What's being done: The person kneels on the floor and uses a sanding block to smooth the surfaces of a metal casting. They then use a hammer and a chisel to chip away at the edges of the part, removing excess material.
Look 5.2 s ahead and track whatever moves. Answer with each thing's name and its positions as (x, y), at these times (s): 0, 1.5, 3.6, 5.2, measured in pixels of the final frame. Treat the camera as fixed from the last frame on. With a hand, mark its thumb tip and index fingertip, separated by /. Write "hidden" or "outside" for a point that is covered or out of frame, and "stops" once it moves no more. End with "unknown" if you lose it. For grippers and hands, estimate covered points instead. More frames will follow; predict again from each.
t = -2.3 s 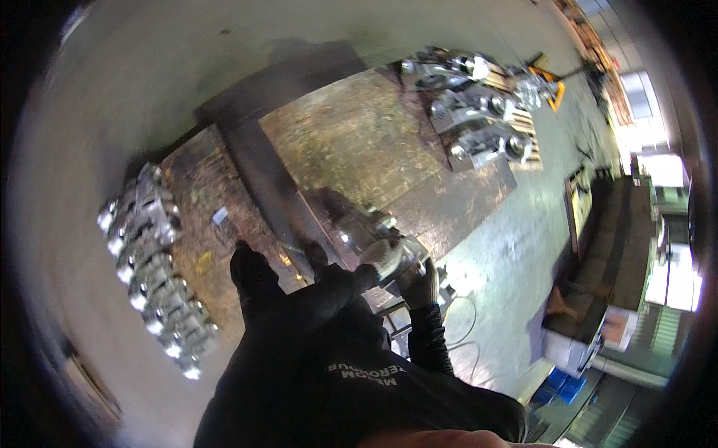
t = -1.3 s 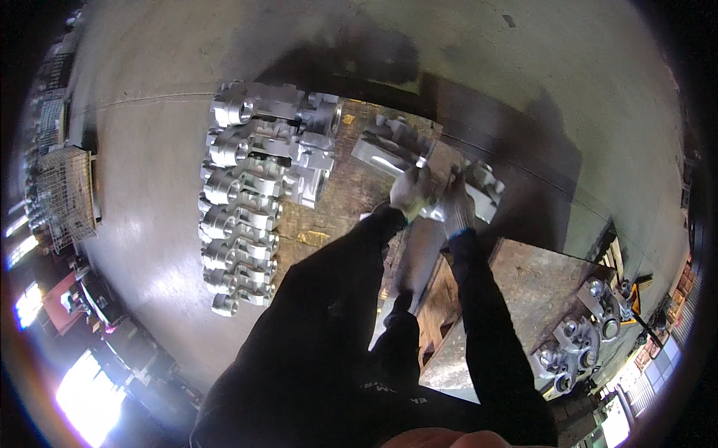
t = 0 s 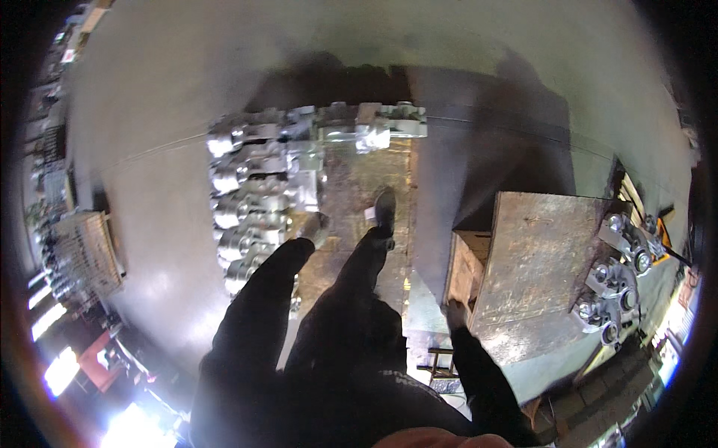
left hand: (327, 218)/(321, 222) (474, 347)/(473, 338) (482, 410)/(483, 413) unknown
right hand: (448, 299)/(444, 304) (491, 400)/(487, 398) (499, 345)/(499, 341) (476, 342)/(479, 341)

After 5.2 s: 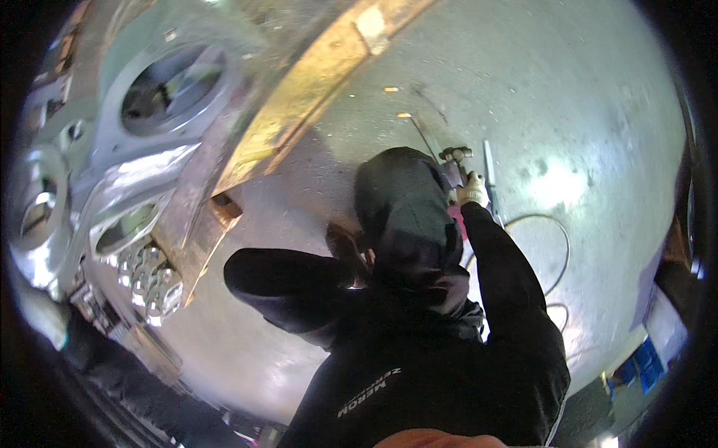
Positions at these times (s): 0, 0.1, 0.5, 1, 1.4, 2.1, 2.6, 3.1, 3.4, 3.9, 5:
silver metal casting: hidden (120, 166) (134, 137) (141, 126) (120, 155) stops
ball-peen hammer: (460, 164) (453, 157) (457, 156) (471, 185) (517, 167) (284, 277) (251, 268) (368, 317) (385, 345) (360, 327) (406, 363)
long flat steel chisel: (425, 139) (425, 139) (445, 140) (470, 142) (490, 144) (206, 136) (183, 148) (209, 156) (207, 153) (199, 148) (198, 138)
right hand: (461, 184)/(470, 179) (456, 174)/(463, 174) (454, 176)/(462, 168) (455, 180)/(464, 185) (492, 178)/(492, 175) (297, 267)/(301, 227) (272, 257)/(278, 228) (396, 248)/(400, 234) (393, 267)/(393, 257) (381, 265)/(374, 249) (388, 272)/(389, 256)

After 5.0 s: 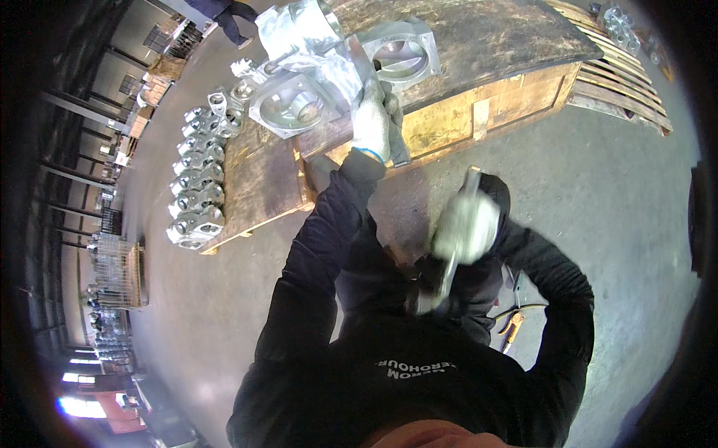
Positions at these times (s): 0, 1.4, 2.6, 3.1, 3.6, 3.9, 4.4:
ball-peen hammer: (445, 278) (501, 194) (583, 202) (608, 244) (601, 211) (603, 211) (574, 187)
long flat steel chisel: (379, 101) (407, 87) (421, 69) (424, 70) (420, 78) (422, 74) (417, 68)
left hand: (370, 79)/(385, 87) (397, 59)/(402, 64) (408, 42)/(406, 44) stops
right hand: (451, 221)/(454, 214) (473, 192)/(477, 187) (546, 167)/(536, 196) (590, 197)/(562, 221) (573, 174)/(558, 201) (579, 180)/(564, 208) (534, 162)/(525, 188)

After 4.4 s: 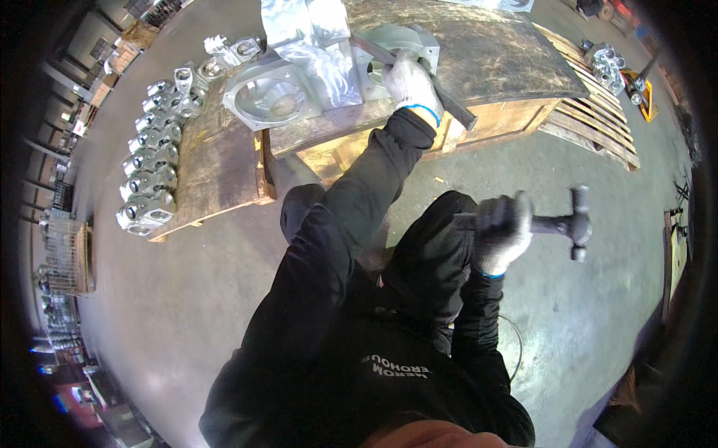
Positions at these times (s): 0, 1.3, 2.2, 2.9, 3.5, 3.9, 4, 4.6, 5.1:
silver metal casting: (325, 67) (325, 67) (339, 73) (331, 75) stops
ball-peen hammer: (552, 225) (475, 187) (433, 207) (404, 160) (404, 159) (413, 179) (416, 180) (365, 228) (370, 290)
long flat steel chisel: (415, 81) (418, 147) (367, 193) (355, 157) (353, 159) (350, 161) (350, 160) (341, 153) (338, 151)
left hand: (410, 53)/(406, 53) (358, 123)/(357, 118) (284, 126)/(269, 129) (334, 135)/(370, 135) (328, 128)/(349, 133) (326, 127)/(346, 139) (328, 126)/(345, 138) (320, 119)/(336, 124) (323, 118)/(339, 128)
right hand: (518, 197)/(505, 219) (425, 196)/(422, 193) (394, 230)/(392, 232) (372, 179)/(371, 191) (390, 177)/(378, 192) (390, 200)/(385, 212) (391, 203)/(388, 213) (369, 239)/(375, 228) (359, 255)/(363, 245)

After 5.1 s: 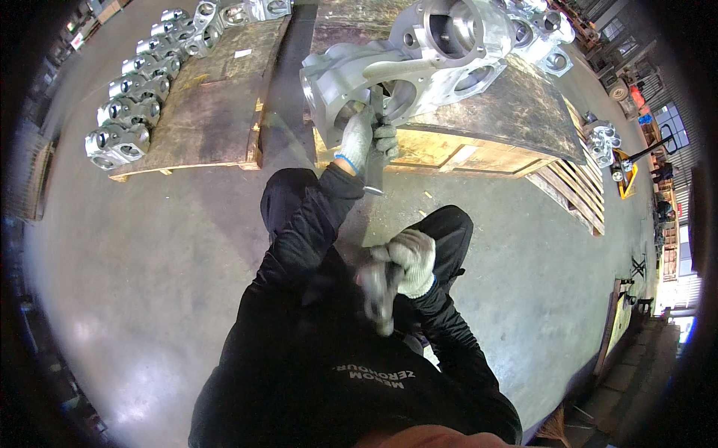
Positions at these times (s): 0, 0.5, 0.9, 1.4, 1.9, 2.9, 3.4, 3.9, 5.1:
ball-peen hammer: (379, 289) (378, 225) (403, 257) (381, 241) (371, 275) (445, 247) (438, 249) (409, 279) (401, 223)
long flat steel chisel: (376, 140) (377, 136) (382, 137) (376, 138) (369, 135) (405, 153) (399, 153) (402, 144) (390, 137)
left hand: (372, 102)/(387, 118) (374, 102)/(384, 118) (377, 101)/(389, 117) (378, 103)/(384, 117) (369, 107)/(380, 121) (406, 133)/(410, 151) (397, 129)/(407, 148) (406, 116)/(409, 132) (393, 107)/(400, 121)
right hand: (374, 251)/(382, 242) (383, 240)/(387, 224) (393, 253)/(405, 238) (381, 237)/(390, 234) (372, 249)/(376, 238) (408, 239)/(411, 241) (409, 238)/(412, 241) (402, 253)/(409, 244) (393, 239)/(397, 234)

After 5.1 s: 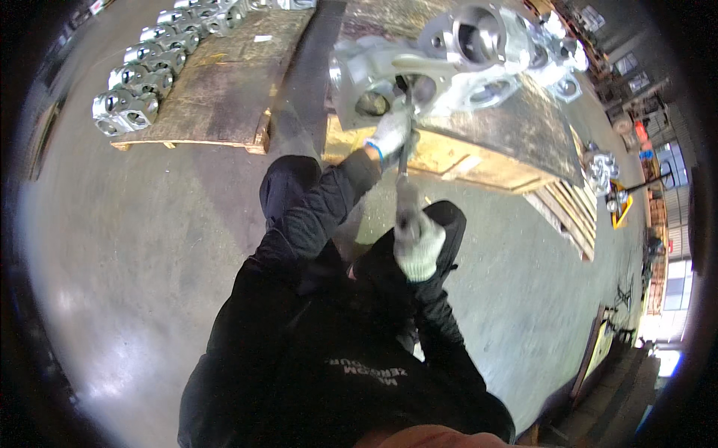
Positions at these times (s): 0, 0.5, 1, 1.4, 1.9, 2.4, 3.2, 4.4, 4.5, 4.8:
ball-peen hammer: (408, 218) (421, 301) (435, 221) (444, 264) (416, 226) (415, 258) (402, 273) (412, 209) (419, 217) (395, 267)
long flat steel chisel: (406, 134) (416, 133) (419, 130) (403, 126) (411, 125) (400, 123) (395, 127) (396, 123) stops
left hand: (414, 106)/(418, 121) (416, 104)/(423, 119) (418, 103)/(424, 116) (408, 98)/(413, 116) (413, 95)/(421, 110) (404, 91)/(410, 112) (402, 97)/(403, 114) (403, 90)/(402, 110) (401, 92)/(402, 111) (406, 93)/(408, 114)
right hand: (398, 233)/(403, 229) (399, 228)/(404, 235) (416, 224)/(418, 228) (417, 214)/(417, 216) (401, 217)/(406, 209) (400, 220)/(408, 212) (387, 239)/(399, 227) (390, 216)/(404, 210) (395, 218)/(407, 214) (394, 227)/(403, 231)

